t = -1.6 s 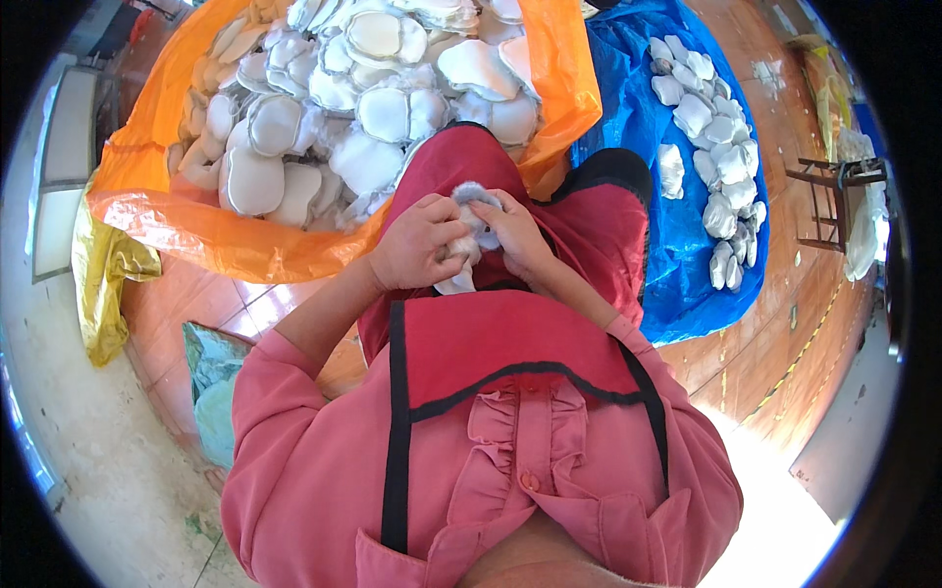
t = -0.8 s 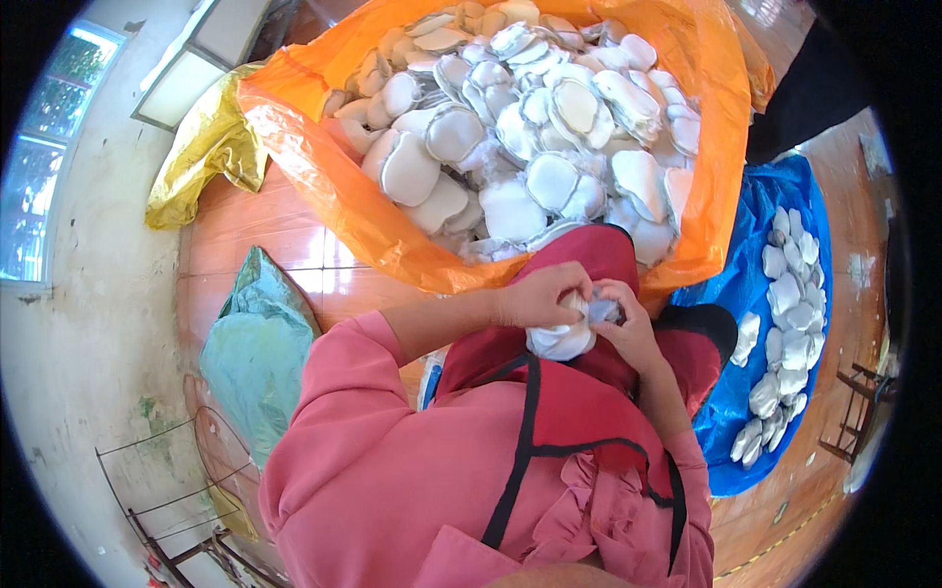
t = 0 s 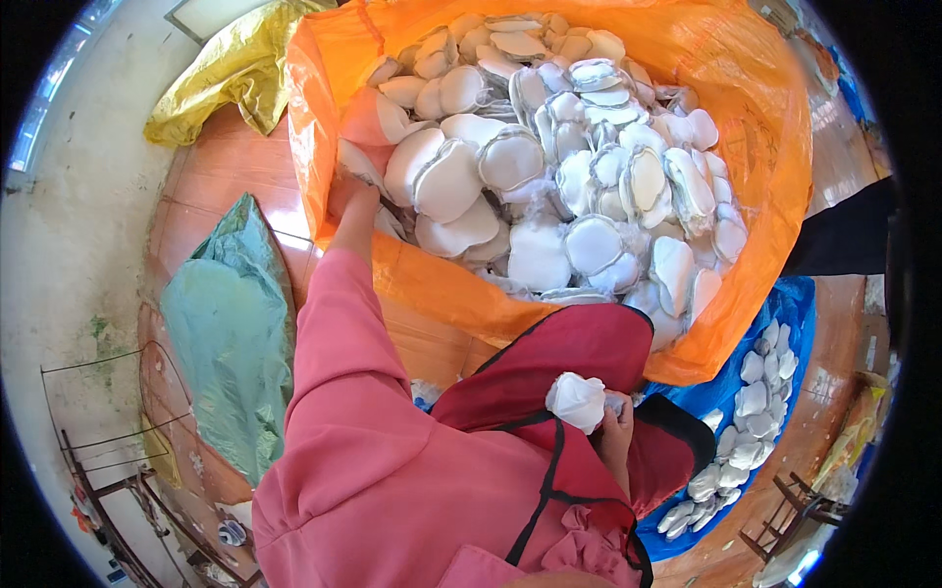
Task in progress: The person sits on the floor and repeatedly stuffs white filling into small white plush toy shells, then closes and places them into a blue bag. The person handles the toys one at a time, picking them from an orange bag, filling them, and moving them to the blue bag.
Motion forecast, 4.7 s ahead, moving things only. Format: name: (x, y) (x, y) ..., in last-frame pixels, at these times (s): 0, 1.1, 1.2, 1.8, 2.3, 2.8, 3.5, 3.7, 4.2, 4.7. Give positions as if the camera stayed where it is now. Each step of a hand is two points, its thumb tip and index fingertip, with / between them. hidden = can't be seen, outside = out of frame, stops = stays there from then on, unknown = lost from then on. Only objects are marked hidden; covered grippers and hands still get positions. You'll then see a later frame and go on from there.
grey and white plush toy shell: (581, 403) (560, 386) (558, 386) (560, 392) (564, 393) (564, 394) (561, 392) (562, 391) (560, 395) (554, 384)
white woven sack with red print: (362, 147) outside outside (683, 175) (670, 174) (644, 156) (570, 131) (561, 127) (568, 124) (605, 112)
right hand: (604, 409)/(607, 396) (589, 386)/(588, 380) (589, 387)/(587, 381) (585, 396)/(589, 391) (587, 396)/(586, 389) (589, 397)/(590, 392) (589, 396)/(586, 392) (591, 396)/(588, 391) (589, 397)/(587, 393) (581, 391)/(581, 384)

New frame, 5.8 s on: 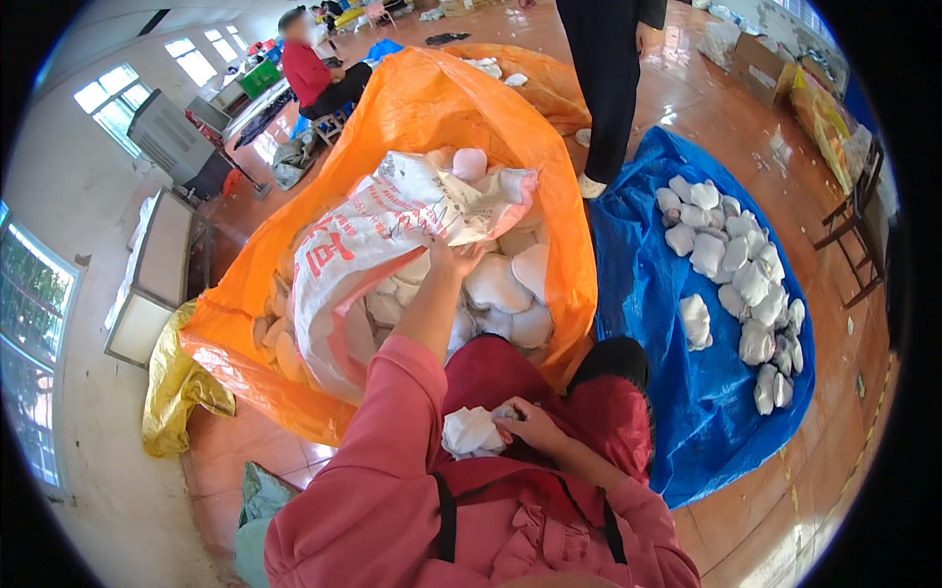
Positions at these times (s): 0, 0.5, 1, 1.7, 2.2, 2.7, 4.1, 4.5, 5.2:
grey and white plush toy shell: (475, 431) (477, 431) (528, 392) (470, 380) (479, 448) (480, 457) (490, 445) (505, 444) (507, 442)
white woven sack with red print: (386, 243) (341, 238) (287, 315) (304, 325) stops
left hand: (435, 229)/(458, 226) (291, 191)/(271, 203) (255, 356)/(251, 357) (399, 383)/(393, 365) (472, 452)/(470, 427) (477, 460)/(472, 443) (483, 446)/(477, 430) (493, 456)/(481, 439) (494, 455)/(493, 442)
right hand: (497, 420)/(500, 417) (500, 418)/(503, 415) (552, 391)/(541, 376) (500, 386)/(497, 360) (499, 439)/(494, 420) (504, 445)/(504, 431) (496, 409)/(508, 402) (511, 400)/(512, 404) (513, 399)/(514, 403)

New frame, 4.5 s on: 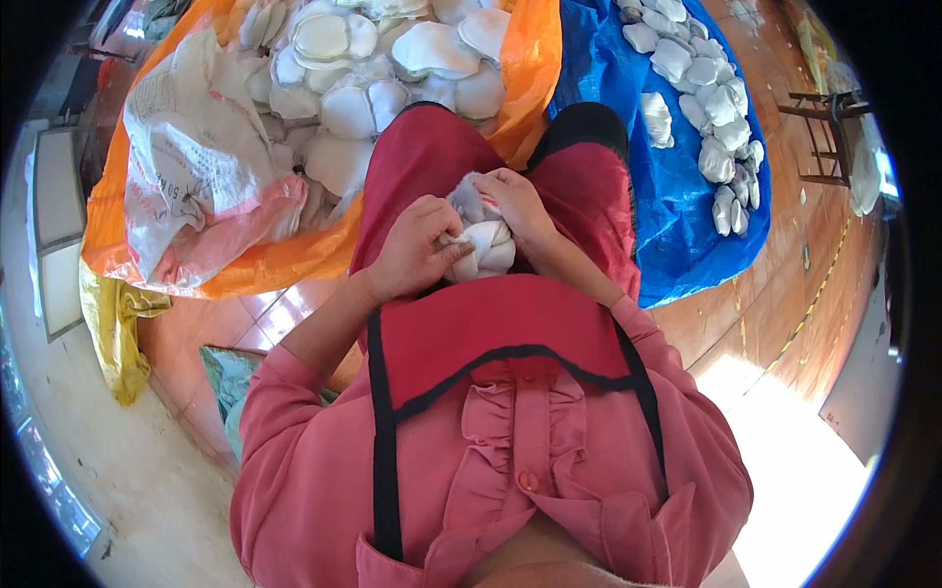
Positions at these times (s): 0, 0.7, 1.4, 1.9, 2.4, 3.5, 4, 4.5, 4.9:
grey and white plush toy shell: (478, 235) (479, 233) (453, 222) (452, 222) (444, 210) (426, 199) (417, 210) (426, 208) (430, 204)
left hand: (469, 253)/(451, 232) (468, 251)/(466, 235) (436, 223)/(426, 212) (432, 232)/(430, 214) (437, 227)/(425, 215) (422, 220)/(414, 211) (404, 223)/(399, 220) (421, 219)/(410, 219) (422, 215)/(408, 211)
right hand: (475, 178)/(475, 185) (476, 177)/(476, 183) (468, 222)/(460, 201) (458, 226)/(470, 207) (453, 211)/(466, 201) (439, 205)/(441, 195) (426, 205)/(432, 199) (438, 208)/(431, 199) (436, 206)/(427, 197)

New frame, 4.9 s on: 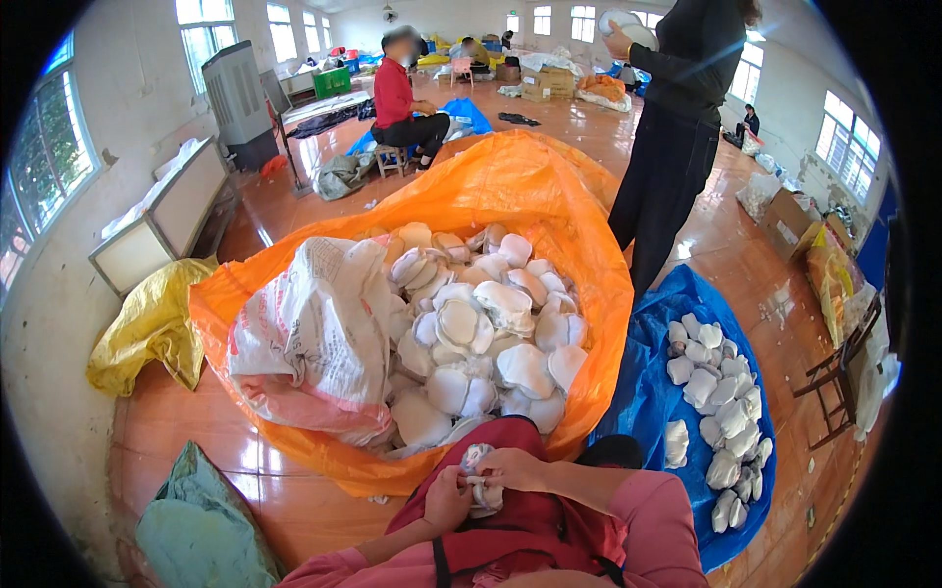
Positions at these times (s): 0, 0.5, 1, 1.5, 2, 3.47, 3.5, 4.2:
grey and white plush toy shell: (481, 479) (478, 479) (496, 482) (493, 494) (494, 498) (486, 514) (486, 514) (479, 505)
left hand: (472, 484)/(463, 478) (472, 488)/(462, 484) (487, 465)/(486, 458) (499, 477)/(499, 470) (486, 495)/(483, 474) (476, 511)/(476, 498) (477, 512)/(477, 498) (481, 508)/(471, 491)
right hand: (486, 482)/(482, 474) (483, 484)/(485, 475) (506, 470)/(512, 458) (499, 472)/(506, 464) (498, 486)/(496, 473) (500, 516)/(494, 496) (499, 514)/(494, 497) (487, 500)/(491, 485)

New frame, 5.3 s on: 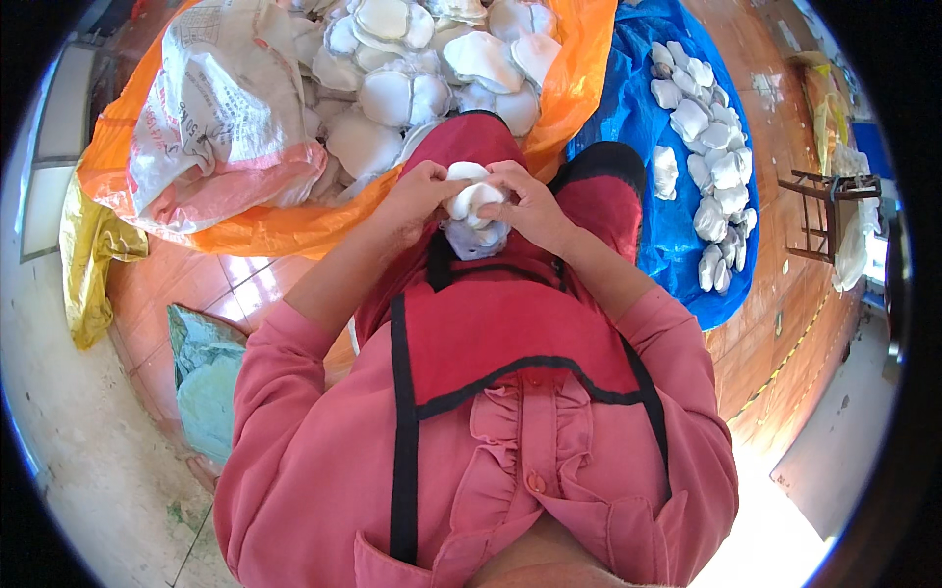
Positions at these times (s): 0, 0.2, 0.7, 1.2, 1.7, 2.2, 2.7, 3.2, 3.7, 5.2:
grey and white plush toy shell: (474, 210) (475, 204) (465, 227) (457, 232) (447, 233) (440, 245) (437, 247) (458, 231) (447, 230) (472, 225)
left hand: (465, 184)/(457, 175) (463, 196)/(460, 168) (457, 225)/(469, 187) (460, 218)/(451, 189) (448, 219)/(453, 202) (431, 233)/(423, 213) (435, 233)/(438, 225) (465, 234)/(458, 224) (424, 210)/(421, 203) (463, 203)/(463, 195)
right hand: (481, 212)/(481, 186) (477, 192)/(485, 175) (481, 225)/(468, 184) (459, 220)/(461, 202) (452, 216)/(461, 191) (456, 250)/(447, 227) (454, 251)/(456, 222) (452, 227)/(456, 215) (460, 239)/(461, 218) (504, 193)/(509, 196)

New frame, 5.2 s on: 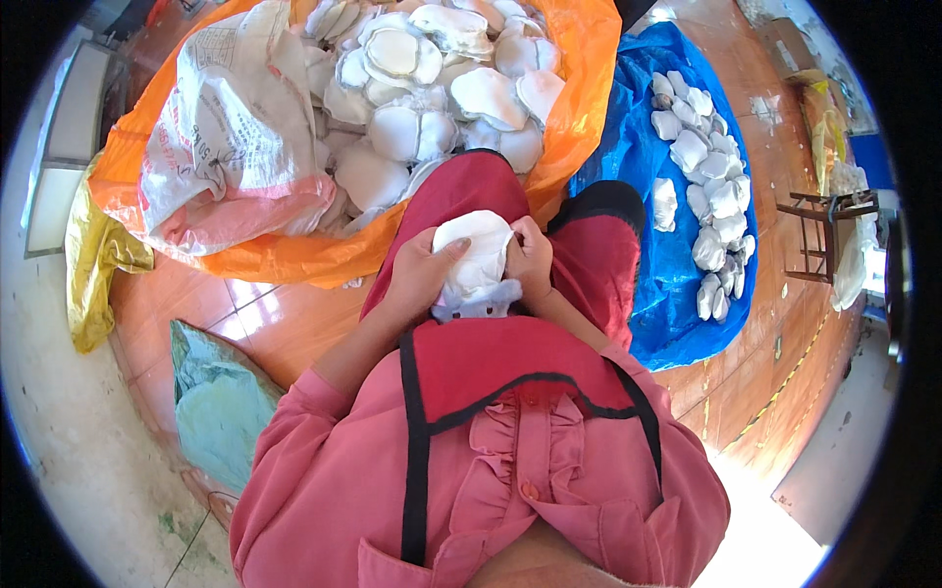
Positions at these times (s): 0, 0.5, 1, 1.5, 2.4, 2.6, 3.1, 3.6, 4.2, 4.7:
grey and white plush toy shell: (475, 263) (434, 229) (463, 231) (466, 234) (467, 267) (463, 270) (461, 274) (460, 266) (490, 225) (487, 241)
left hand: (467, 242)/(467, 234) (416, 195)/(418, 195) (438, 209)/(458, 206) (455, 225)/(429, 200) (431, 259)/(442, 238) (422, 272)/(434, 242) (422, 262)/(430, 247) (416, 226)/(405, 210) (456, 251)/(443, 205) (453, 270)/(451, 221)
right hand: (507, 232)/(511, 235) (486, 246)/(483, 227) (470, 268)/(467, 227) (473, 238)/(474, 226) (486, 258)/(477, 239) (484, 258)/(474, 240) (470, 253)/(448, 231) (485, 265)/(497, 221) (529, 210)/(513, 199) (531, 212)/(505, 211)

